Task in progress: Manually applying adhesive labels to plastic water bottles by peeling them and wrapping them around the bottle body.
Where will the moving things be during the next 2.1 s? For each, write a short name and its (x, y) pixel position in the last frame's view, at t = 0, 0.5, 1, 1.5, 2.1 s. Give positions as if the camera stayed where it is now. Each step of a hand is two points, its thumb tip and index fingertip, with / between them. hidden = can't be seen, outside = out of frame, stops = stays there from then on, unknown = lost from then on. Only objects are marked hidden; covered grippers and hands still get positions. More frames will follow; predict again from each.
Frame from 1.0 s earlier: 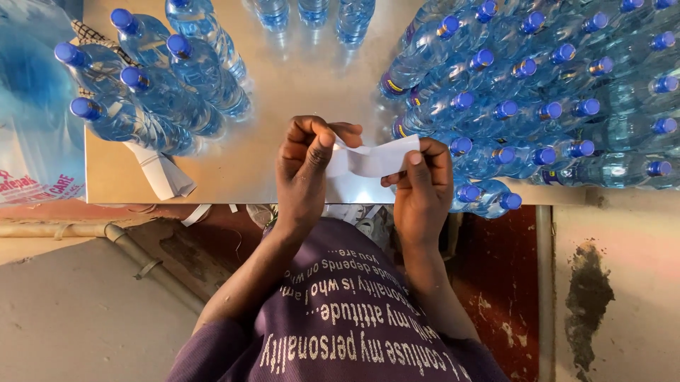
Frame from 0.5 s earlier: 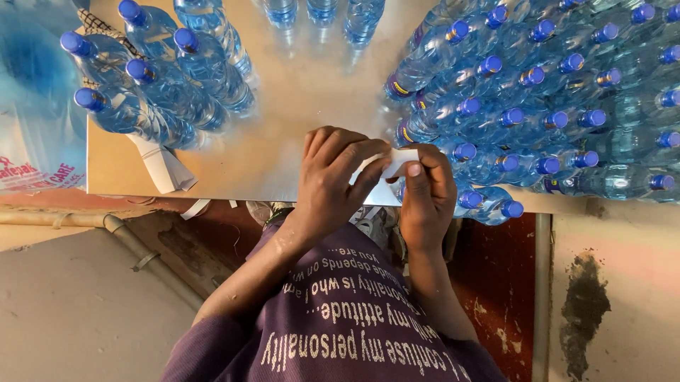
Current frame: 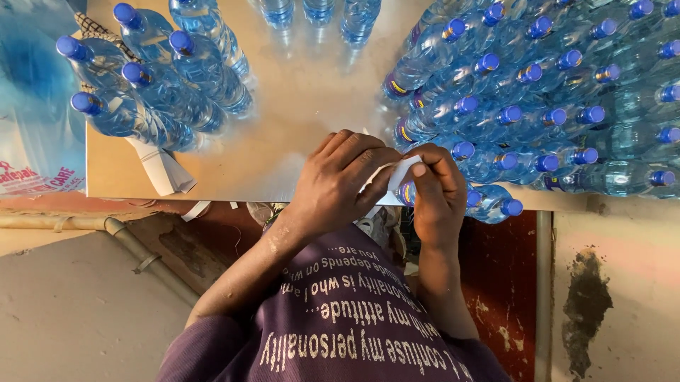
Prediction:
left hand: (394, 164)/(398, 157) (387, 153)/(388, 154) (393, 163)/(395, 163) (381, 160)/(385, 167) (393, 173)/(392, 173)
right hand: (421, 161)/(405, 163) (415, 164)/(400, 168) (418, 167)/(401, 167) (414, 171)/(400, 172) (421, 175)/(406, 175)

